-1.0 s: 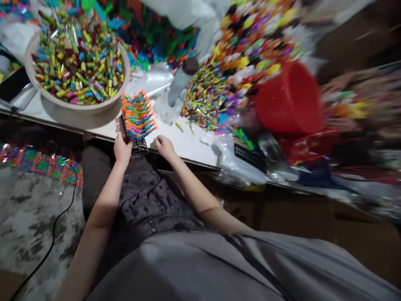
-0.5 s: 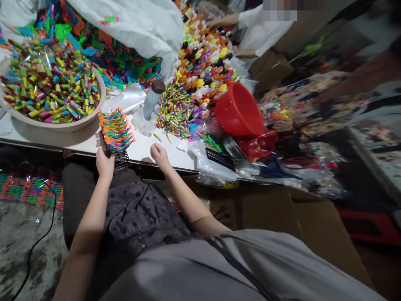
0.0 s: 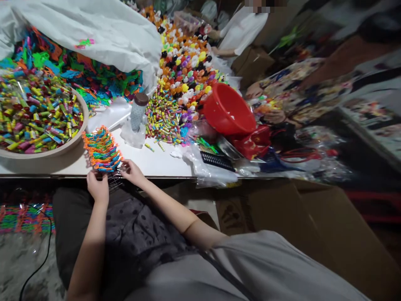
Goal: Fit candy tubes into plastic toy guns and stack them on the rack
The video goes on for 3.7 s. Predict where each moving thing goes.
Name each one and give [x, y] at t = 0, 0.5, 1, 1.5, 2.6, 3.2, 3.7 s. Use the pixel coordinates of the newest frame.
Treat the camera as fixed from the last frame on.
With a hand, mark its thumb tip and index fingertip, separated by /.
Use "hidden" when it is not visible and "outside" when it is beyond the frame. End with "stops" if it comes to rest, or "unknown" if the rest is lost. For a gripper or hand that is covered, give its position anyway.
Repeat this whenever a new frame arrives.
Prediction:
left hand: [103, 174]/[100, 174] [104, 174]/[99, 173] [105, 173]/[100, 173] [72, 206]/[70, 202] [72, 207]/[70, 203] [71, 208]/[69, 203] [69, 211]/[68, 204]
right hand: [119, 172]/[121, 162] [116, 168]/[119, 165] [117, 168]/[116, 164] [157, 148]/[158, 144] [167, 134]/[168, 132] [173, 132]/[172, 128] [185, 116]/[182, 116]

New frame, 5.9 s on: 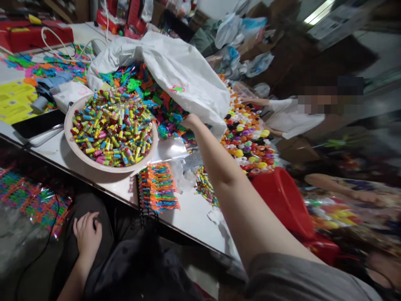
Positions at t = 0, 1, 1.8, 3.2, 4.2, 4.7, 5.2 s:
green and blue toy gun: hidden [103, 242] [147, 218] [123, 247] [180, 211] stops
blue toy gun: hidden [120, 270] [112, 281] [127, 291] [131, 271] [126, 277] [122, 276]
green candy tube: hidden hidden hidden [151, 266] [190, 222] stops
left hand: [95, 221]/[97, 213] [116, 253]/[126, 249] [118, 266]/[114, 259] [133, 276]/[139, 270] [135, 271]/[127, 252] [119, 257]/[126, 257] [113, 259]/[119, 239]

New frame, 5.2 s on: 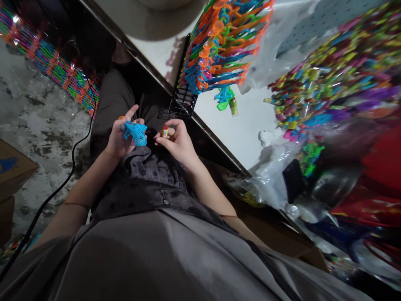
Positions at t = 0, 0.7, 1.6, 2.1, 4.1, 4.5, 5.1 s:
blue toy gun: [135, 133] [144, 133] [149, 133] [227, 93] [225, 89] stops
yellow candy tube: [165, 133] [161, 131] [162, 136] [242, 99] [236, 99] stops
left hand: [127, 114]/[137, 106] [149, 134]/[143, 122] [153, 133]/[149, 118] [115, 105]/[114, 98] [100, 94]/[111, 91] [100, 97]/[110, 91] [98, 92]/[109, 92]
right hand: [156, 139]/[161, 125] [161, 133]/[155, 128] [167, 135]/[159, 135] [258, 98]/[247, 102] outside [361, 23]/[368, 27] outside

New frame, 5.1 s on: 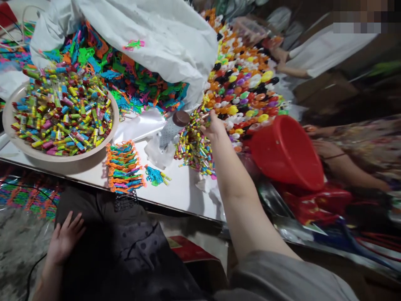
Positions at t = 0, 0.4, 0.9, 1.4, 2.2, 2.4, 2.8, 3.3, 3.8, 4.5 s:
blue and orange toy gun: hidden hidden [180, 92] [74, 256] [87, 242] [94, 257] [100, 246] [77, 262] [82, 255] [84, 254]
green and blue toy gun: hidden hidden hidden hidden [83, 258] [78, 257] [68, 255] [59, 266] [66, 261] [68, 261]
pink candy tube: hidden hidden hidden hidden hidden hidden hidden [130, 249] [126, 252] [115, 259]
left hand: [59, 219]/[72, 211] [58, 221]/[71, 212] [70, 216]/[75, 209] [88, 260]/[68, 237] [90, 248]/[91, 239] [95, 262]/[94, 244] [78, 259]/[81, 235] [73, 266]/[78, 249] [79, 255]/[82, 249] [84, 254]/[84, 251]
right hand: [209, 107]/[205, 116] [176, 104]/[182, 108] [193, 95]/[200, 101] [87, 270]/[97, 277] [99, 265]/[107, 254] [97, 261]/[106, 257] [101, 253]/[113, 247] [140, 242]/[133, 256] [116, 256]/[126, 250] [100, 272]/[105, 251]

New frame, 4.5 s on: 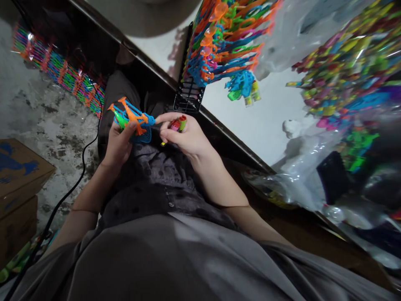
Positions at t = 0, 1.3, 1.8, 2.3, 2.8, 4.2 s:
blue and orange toy gun: [135, 120] [147, 115] [143, 120] [140, 118] [141, 116] [139, 119]
green and blue toy gun: [120, 119] [131, 113] [128, 118] [126, 118] [130, 125] [137, 131]
pink candy tube: [172, 130] [170, 130] [167, 130] [162, 130] [166, 126] [149, 144]
left hand: [136, 118]/[134, 118] [145, 112]/[143, 105] [144, 117]/[142, 114] [136, 113]/[142, 118] [132, 114]/[147, 115] [146, 123]/[139, 120]
right hand: [157, 132]/[158, 124] [173, 114]/[166, 123] [152, 136]/[155, 131] [143, 142]/[147, 132] [149, 137]/[151, 130] [159, 121]/[157, 128]

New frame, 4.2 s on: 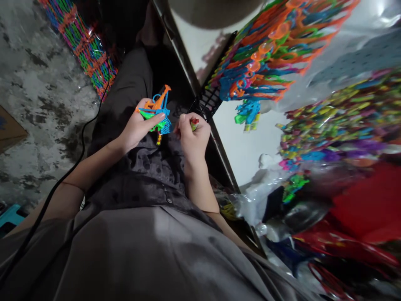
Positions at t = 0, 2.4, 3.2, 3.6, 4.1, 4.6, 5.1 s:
blue and orange toy gun: [159, 107] [159, 50] [151, 79] [166, 104] [158, 97] [162, 117] [159, 123]
green and blue toy gun: [152, 119] [154, 61] [143, 88] [156, 110] [151, 108] [162, 132] [156, 135]
pink candy tube: [159, 137] [158, 81] [154, 112] [162, 130] [159, 130] hidden hidden
blue candy tube: hidden [179, 31] [172, 57] [189, 91] [184, 87] [180, 143] [173, 150]
pink and blue toy gun: hidden hidden [391, 69] [161, 153] [217, 107] [196, 100] [193, 105]
left hand: [166, 114]/[157, 107] [154, 41]/[153, 44] [138, 73]/[144, 73] [156, 95]/[157, 97] [155, 95]/[152, 91] [164, 132]/[162, 111] [163, 136]/[161, 118]

